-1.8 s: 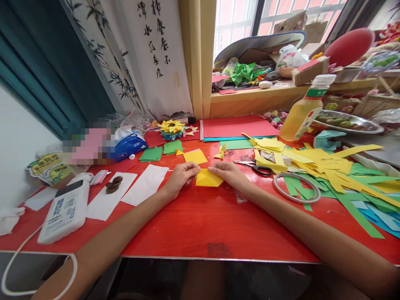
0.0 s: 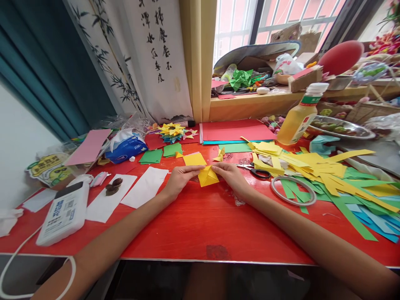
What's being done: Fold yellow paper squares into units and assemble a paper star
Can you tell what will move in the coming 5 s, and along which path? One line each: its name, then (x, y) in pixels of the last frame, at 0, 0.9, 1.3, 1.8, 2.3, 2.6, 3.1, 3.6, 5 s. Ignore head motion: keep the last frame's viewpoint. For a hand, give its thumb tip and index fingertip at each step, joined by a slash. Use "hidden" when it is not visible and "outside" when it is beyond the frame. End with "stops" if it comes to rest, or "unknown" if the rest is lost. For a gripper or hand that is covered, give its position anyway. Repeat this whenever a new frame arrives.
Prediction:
folded yellow paper unit: (208, 176) (207, 178) (207, 185) (207, 183) (207, 187) (207, 187) (211, 181) (209, 175) (200, 169)
left hand: (200, 171)/(204, 166) (201, 172)/(207, 167) (204, 174)/(205, 175) (204, 175)/(205, 173) (205, 174)/(203, 177) (205, 175)/(203, 178) (205, 177)/(202, 177) (204, 176)/(204, 174) (196, 167)/(199, 159)
right hand: (214, 167)/(210, 172) (212, 167)/(208, 172) (209, 173)/(208, 180) (210, 171)/(209, 178) (208, 176)/(207, 181) (207, 176)/(207, 182) (211, 170)/(212, 177) (212, 166)/(209, 172) (210, 173)/(207, 173)

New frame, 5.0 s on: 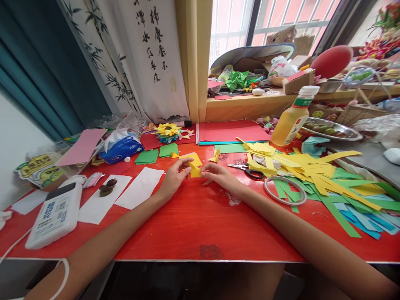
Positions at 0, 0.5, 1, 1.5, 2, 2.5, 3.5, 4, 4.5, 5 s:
folded yellow paper unit: (195, 170) (198, 184) (196, 182) (197, 178) (199, 174) (199, 173) (198, 174) (200, 177) (200, 178) (195, 173)
left hand: (192, 168)/(195, 160) (198, 175)/(206, 171) (196, 174)/(200, 175) (194, 174)/(200, 169) (195, 173)/(199, 171) (194, 173)/(200, 170) (200, 177)/(199, 168) (199, 179)/(205, 167) (198, 178)/(203, 172) (195, 170)/(197, 166)
right hand: (205, 174)/(202, 174) (201, 178)/(201, 186) (202, 175)/(201, 180) (201, 176)/(201, 176) (205, 171)/(204, 170) (205, 172)/(203, 172) (202, 175)/(201, 177) (202, 174)/(202, 178) (205, 171)/(199, 177) (200, 179)/(195, 172)

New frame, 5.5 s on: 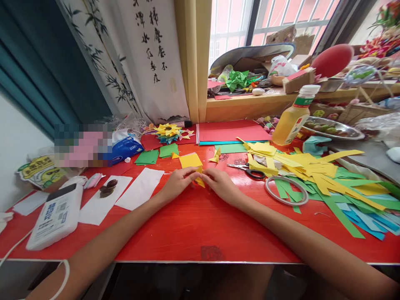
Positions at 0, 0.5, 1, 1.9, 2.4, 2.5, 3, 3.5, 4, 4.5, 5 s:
left hand: (199, 173)/(204, 170) (198, 177)/(204, 169) (197, 175)/(201, 169) (195, 177)/(202, 173) (198, 174)/(197, 177) (197, 172)/(195, 176) (196, 171)/(193, 175) (197, 173)/(195, 177) (199, 177)/(198, 180) stops
right hand: (202, 174)/(204, 182) (203, 177)/(203, 180) (204, 175)/(203, 175) (204, 180)/(198, 173) (202, 179)/(198, 172) (200, 180)/(199, 178) (203, 177)/(204, 185) (202, 177)/(203, 185) (201, 181)/(203, 189) (203, 182)/(204, 190) (204, 179)/(206, 187)

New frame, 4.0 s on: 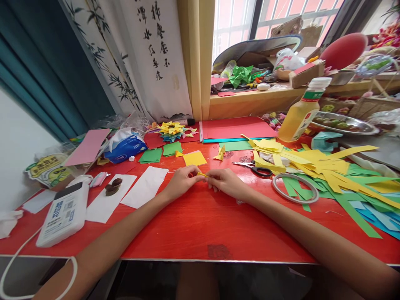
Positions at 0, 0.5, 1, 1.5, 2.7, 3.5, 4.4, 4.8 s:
folded yellow paper unit: (202, 176) (200, 180) (203, 175) (204, 171) (221, 157) stops
yellow paper square: (194, 158) (194, 158) (194, 158) (194, 158) (194, 159) (203, 160) (197, 202) (197, 202)
left hand: (204, 175)/(203, 178) (202, 175)/(202, 181) (204, 174)/(201, 180) (201, 169)/(198, 178) (190, 166)/(192, 164) (189, 168)/(197, 159) (192, 167)/(193, 163) (184, 162)/(183, 149)
right hand: (206, 179)/(209, 187) (209, 180)/(209, 188) (209, 177)/(211, 185) (209, 172)/(209, 181) (225, 153)/(228, 167) (222, 156)/(212, 165) (202, 196)/(205, 200) (202, 196)/(206, 201)

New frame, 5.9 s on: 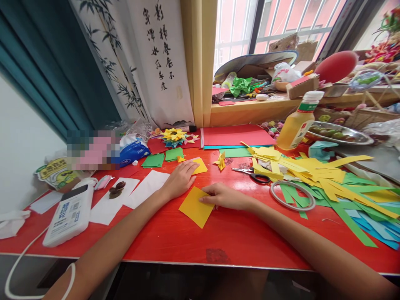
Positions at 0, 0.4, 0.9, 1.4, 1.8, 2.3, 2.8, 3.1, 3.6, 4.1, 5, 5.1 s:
yellow paper square: (198, 207) (197, 207) (210, 170) (223, 157) (222, 158) (219, 161) (217, 161) (216, 163) (205, 168) (203, 168) (204, 170) (205, 170)
left hand: (195, 176)/(201, 165) (191, 172)/(198, 166) (190, 168)/(193, 166) (191, 172)/(193, 166) (187, 173)/(196, 167) (192, 172)/(194, 168) (194, 176)/(194, 168) (194, 175)/(194, 169) (195, 175)/(198, 159) (197, 173)/(199, 174) (203, 177)/(202, 164) (203, 177)/(202, 165)
right hand: (201, 200)/(208, 204) (202, 200)/(208, 206) (217, 172)/(213, 172) (231, 162)/(227, 162) (229, 162)/(226, 163) (226, 164)/(222, 166) (225, 164)/(222, 167) (224, 166)/(222, 170) (215, 170)/(212, 166) (213, 174)/(208, 166) (211, 172)/(209, 176) (211, 171)/(211, 177)

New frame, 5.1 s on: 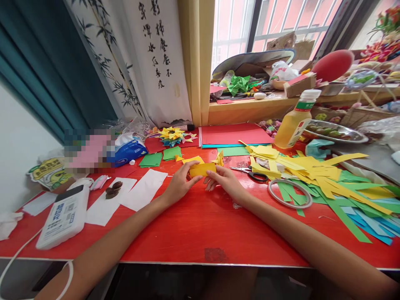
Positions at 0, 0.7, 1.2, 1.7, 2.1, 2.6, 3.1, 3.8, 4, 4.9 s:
yellow paper square: (203, 169) (203, 172) (203, 172) (198, 186) (202, 189) (205, 198) (204, 198) (191, 182) (192, 189) (206, 178)
left hand: (201, 176)/(200, 164) (201, 176)/(201, 168) (200, 177)/(201, 169) (200, 175)/(201, 177) (197, 173)/(198, 178) (203, 178)/(202, 184) (202, 178)/(201, 184) (188, 166)/(186, 172) (191, 169)/(187, 178) (202, 176)/(202, 181)
right hand: (210, 170)/(209, 176) (210, 170)/(209, 178) (210, 170)/(209, 179) (203, 179)/(205, 187) (205, 177)/(205, 183) (203, 182)/(205, 191) (201, 184)/(203, 192) (201, 180)/(206, 193) (199, 183)/(201, 175) (205, 180)/(206, 164)

